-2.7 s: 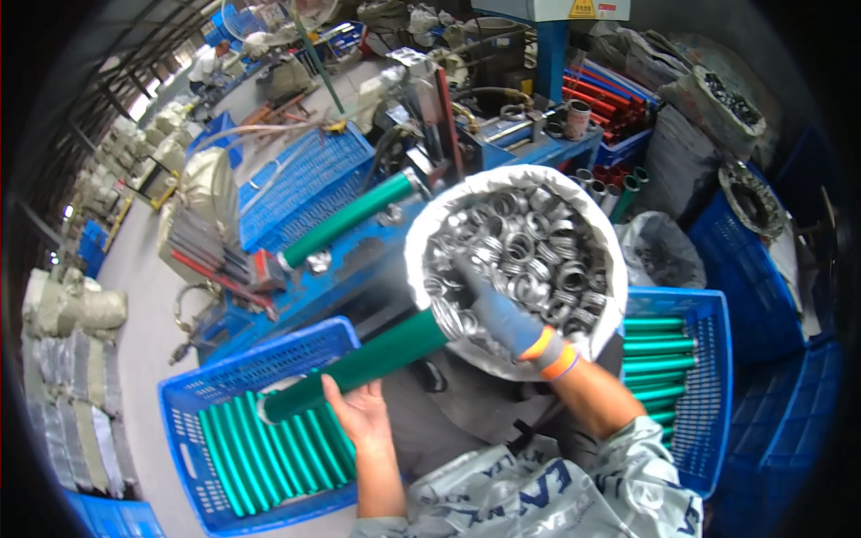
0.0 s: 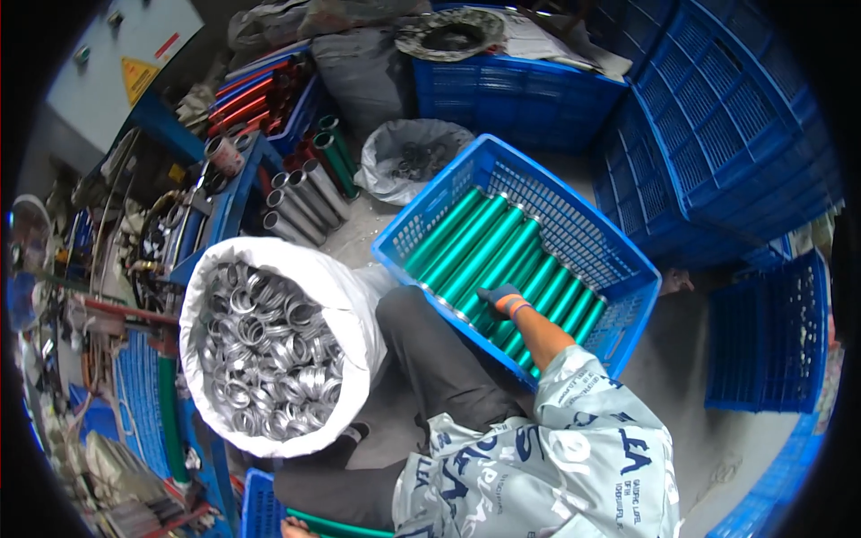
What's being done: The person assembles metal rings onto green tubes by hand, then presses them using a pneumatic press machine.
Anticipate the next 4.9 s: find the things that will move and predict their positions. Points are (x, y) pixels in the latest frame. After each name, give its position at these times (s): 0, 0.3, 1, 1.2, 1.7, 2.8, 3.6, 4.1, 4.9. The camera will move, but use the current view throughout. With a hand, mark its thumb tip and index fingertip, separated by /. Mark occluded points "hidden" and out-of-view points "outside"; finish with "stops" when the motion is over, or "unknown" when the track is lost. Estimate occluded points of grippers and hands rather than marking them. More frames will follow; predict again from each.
green metal tube: hidden hidden (343, 512) (343, 514) (261, 463) (297, 477) (275, 479) (270, 479) (258, 508)
silver threaded ring: hidden hidden hidden hidden (269, 397) (272, 411) outside outside outside
silver threaded ring: hidden hidden hidden hidden hidden hidden (275, 401) (248, 421) (212, 459)
left hand: (239, 458)/(245, 459) (362, 501)/(365, 515) (376, 514)/(373, 528) (370, 511)/(373, 519) (285, 491)/(260, 489) (310, 496)/(282, 483) (264, 505)/(259, 485) (264, 502)/(264, 484) outside/(262, 521)
right hand: (480, 304)/(491, 298) (435, 241)/(428, 216) (337, 397)/(323, 382) (332, 409)/(313, 397) (285, 365)/(273, 362) (273, 415)/(241, 387) (263, 390)/(251, 373) (282, 427)/(250, 373) (183, 392)/(168, 376)

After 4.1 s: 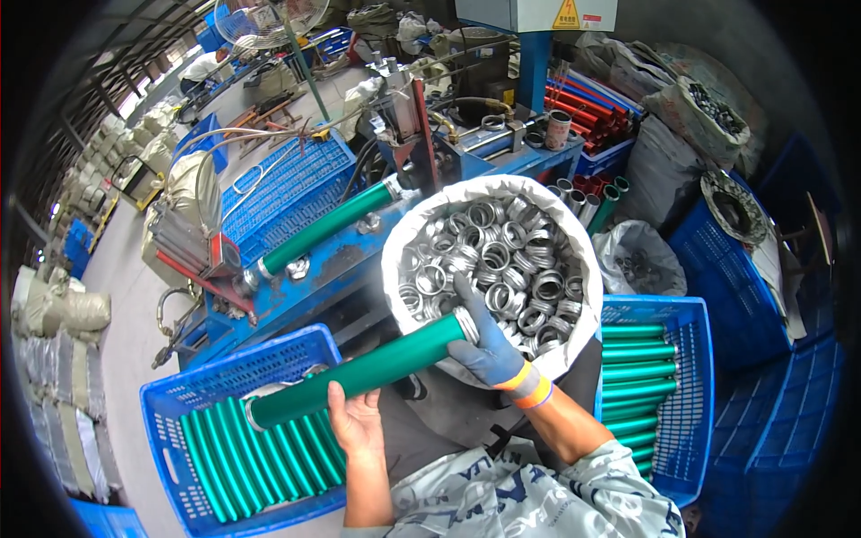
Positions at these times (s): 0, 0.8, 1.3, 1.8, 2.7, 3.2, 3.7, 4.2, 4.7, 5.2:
green metal tube: (327, 225) (312, 228) (292, 136) (686, 199) (698, 293) (654, 335) (641, 329) hidden hidden hidden
green metal tube: (361, 373) (296, 376) (294, 313) (323, 224) (335, 220) stops
silver threaded ring: (252, 413) (227, 436) (213, 366) (256, 269) (272, 261) stops
silver threaded ring: (465, 325) (360, 320) (380, 262) (394, 185) hidden hidden hidden hidden (408, 182) (408, 182)
left hand: (330, 384)/(344, 369) (267, 407)/(281, 387) (278, 333)/(287, 321) (315, 219)/(323, 226) (358, 337)/(348, 332) (347, 337)/(342, 332) (362, 337)/(355, 334) (375, 337)/(373, 332) (333, 395)/(317, 397) (361, 437)/(353, 445)
right hand: (449, 349)/(461, 283) (327, 225)/(324, 199) (342, 177)/(339, 132) (634, 298)/(631, 261) (675, 319)/(676, 313) (646, 326)/(662, 345) (610, 333)/(621, 310) (647, 301)/(643, 308) (513, 327)/(512, 288) (513, 327)/(522, 311)

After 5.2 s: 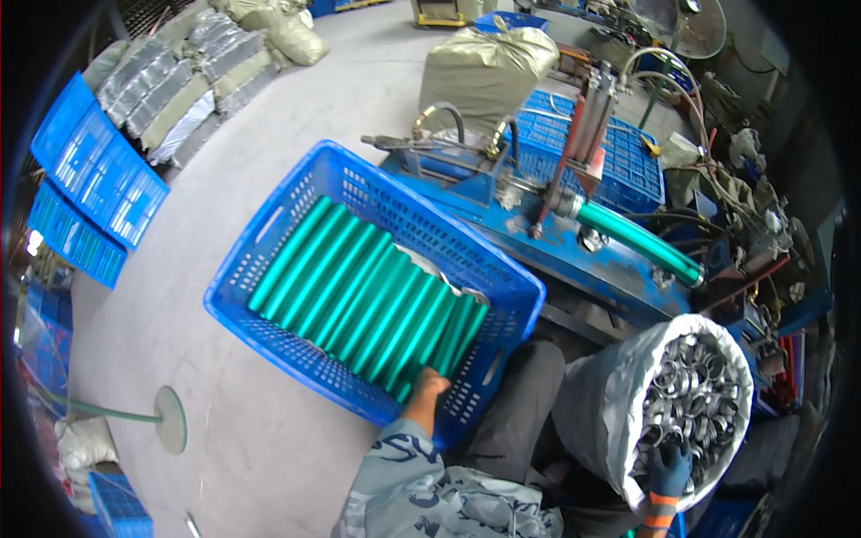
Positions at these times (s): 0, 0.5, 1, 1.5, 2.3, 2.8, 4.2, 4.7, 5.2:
green metal tube: (638, 238) (638, 238) (638, 238) (638, 238) (638, 238) (638, 238) (647, 245) (635, 229) (805, 450)
green metal tube: (441, 350) (520, 277) (663, 456) (645, 450) (636, 424) (633, 431) (597, 351) (538, 327) (660, 239)
silver threaded ring: (576, 207) (576, 207) (576, 207) (576, 207) (576, 207) (576, 207) (591, 214) (573, 185) hidden
silver threaded ring: hidden hidden (702, 471) (694, 473) (580, 304) (566, 359) (486, 318) (421, 287) (577, 192)
silver threaded ring: hidden hidden hidden hidden hidden (676, 470) (655, 371) (621, 358) (718, 281)
left hand: (452, 383)/(436, 378) (533, 325)/(511, 300) (623, 454)/(664, 426) (611, 454)/(656, 427) (616, 391)/(619, 376) (604, 399)/(613, 392) (545, 342)/(565, 335) (500, 322)/(520, 319) (656, 230)/(646, 228)
right hand: (656, 457)/(669, 454) (692, 458)/(698, 453) (722, 480)/(713, 439) (678, 479)/(717, 444) (640, 476)/(646, 470) (671, 484)/(675, 464) (721, 292)/(725, 278) (687, 270)/(702, 247) (760, 477)/(766, 449)

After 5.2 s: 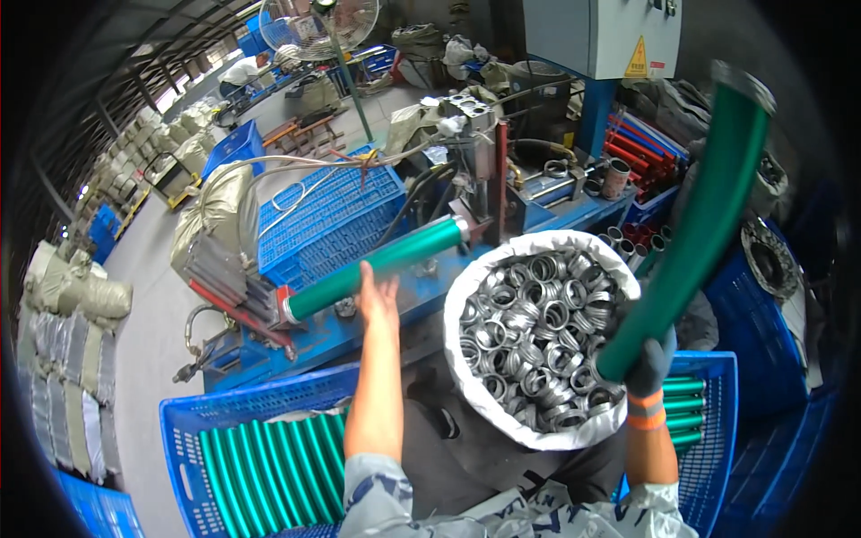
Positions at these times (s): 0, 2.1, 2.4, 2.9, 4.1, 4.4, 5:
green metal tube: (700, 229) (733, 407) (671, 477) (643, 463) hidden hidden hidden
silver threaded ring: (744, 86) (800, 358) (725, 462) (689, 459) hidden hidden hidden
silver threaded ring: hidden hidden (619, 484) (599, 464) hidden hidden hidden
silver threaded ring: (289, 309) hidden hidden hidden (296, 288) stops
silver threaded ring: (461, 226) hidden hidden hidden (435, 224) stops
left hand: (366, 264)/(368, 263) (353, 271)/(364, 269) (358, 278)/(354, 287) (366, 333)/(361, 328) (639, 515)/(630, 436) (404, 501)/(359, 476) (362, 462)/(351, 460)
right hand: (652, 344)/(641, 302) (708, 424)/(713, 419) (652, 469)/(644, 484) (623, 461)/(612, 473) (675, 388)/(673, 375) (561, 386)/(560, 366) (494, 399)/(491, 376)

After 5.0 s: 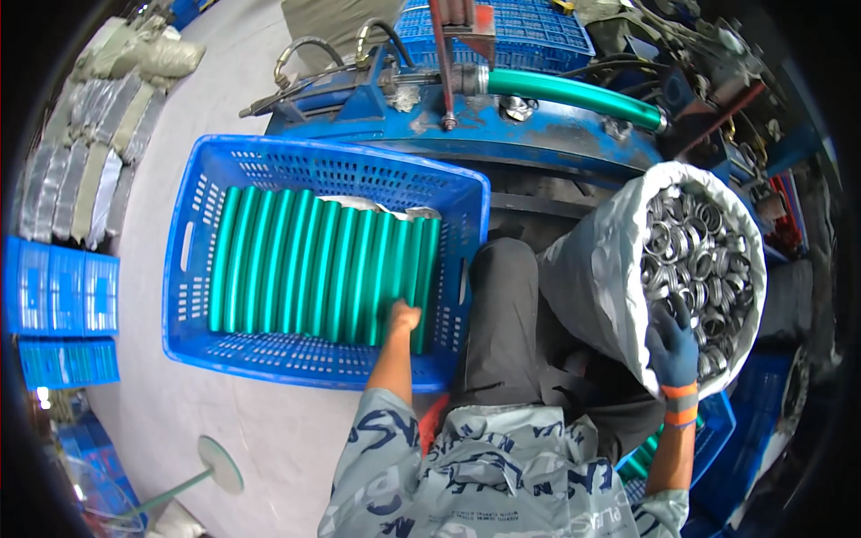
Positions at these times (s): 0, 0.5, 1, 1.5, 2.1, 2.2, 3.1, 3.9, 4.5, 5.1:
green metal tube: (425, 284) (438, 284) (418, 190) (657, 321) (656, 343) (656, 343) (647, 340) (649, 318) (653, 327) (635, 307)
silver threaded ring: hidden hidden hidden (740, 343) (734, 370) (733, 367) (729, 353) (492, 286) (476, 283) (446, 251)
silver threaded ring: hidden hidden hidden (750, 372) (731, 409) (727, 409) (720, 398) (721, 355) (721, 359) (714, 338)
left hand: (424, 308)/(410, 300) (450, 313)/(437, 314) (454, 251)/(430, 225) (627, 345)/(654, 299) (619, 358)/(662, 315) (617, 362)/(661, 318) (612, 357)/(652, 313) (617, 314)/(612, 264) (612, 317)/(612, 275) (596, 298)/(596, 260)
right hand: (656, 336)/(665, 311) (660, 352)/(663, 323) (674, 351)/(685, 334) (759, 365)/(739, 324) (736, 394)/(745, 326) (734, 392)/(744, 329) (727, 373)/(738, 326) (722, 372)/(722, 339) (726, 372)/(736, 323) (726, 340)/(724, 308)

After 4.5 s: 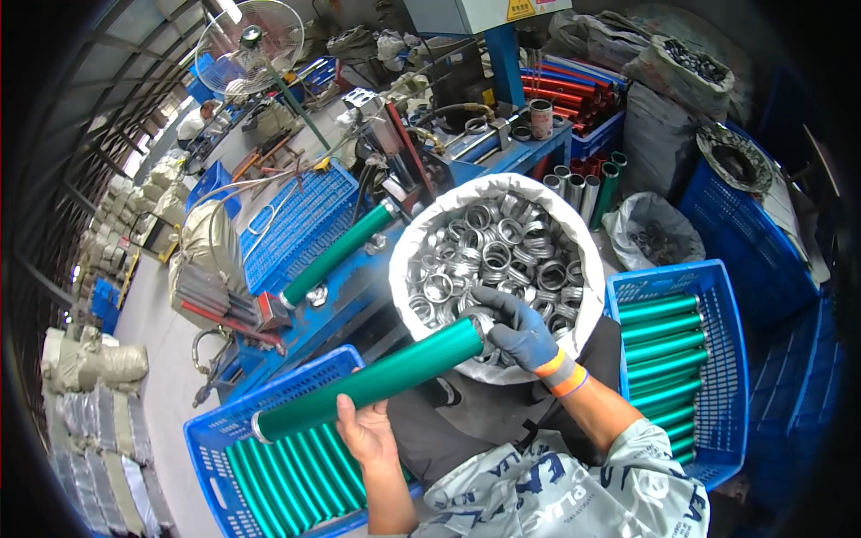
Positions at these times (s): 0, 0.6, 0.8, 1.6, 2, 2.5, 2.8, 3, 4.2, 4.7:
green metal tube: (336, 252) (336, 252) (336, 252) (336, 252) (329, 259) (309, 129) (576, 100) (634, 150) (665, 442) (638, 411)
green metal tube: (371, 381) (358, 378) (343, 379) (316, 367) (303, 354) (311, 293) (319, 253) (329, 250) stops
silver threaded ring: (285, 301) (285, 301) (285, 301) (285, 301) (283, 298) (195, 111) (347, 16) outside (721, 421) (687, 393)
silver threaded ring: (390, 207) (390, 207) (390, 207) (390, 207) hidden hidden hidden hidden (612, 460) (589, 426)
silver threaded ring: (258, 428) (257, 421) (255, 423) (250, 410) (245, 406) (240, 333) (263, 299) (273, 297) hidden hidden
silver threaded ring: (480, 330) (447, 322) (413, 315) (339, 303) (312, 288) (348, 233) (364, 202) (374, 201) hidden hidden
left hand: (339, 398)/(342, 376) (344, 392)/(343, 372) (330, 392)/(333, 373) (299, 391)/(312, 370) (288, 389)/(302, 372) (308, 314)/(315, 305) (318, 253)/(324, 255) (326, 252)/(334, 256) (351, 334)/(347, 329) (337, 349)/(331, 344)
right hand: (487, 333)/(473, 295) (465, 318)/(455, 299) (438, 329)/(428, 301) (392, 310)/(379, 277) (345, 236)/(339, 217) (352, 193)/(350, 157) (519, 215)/(523, 178) (573, 259)/(577, 217) (654, 439)/(650, 453) (609, 415)/(597, 431)

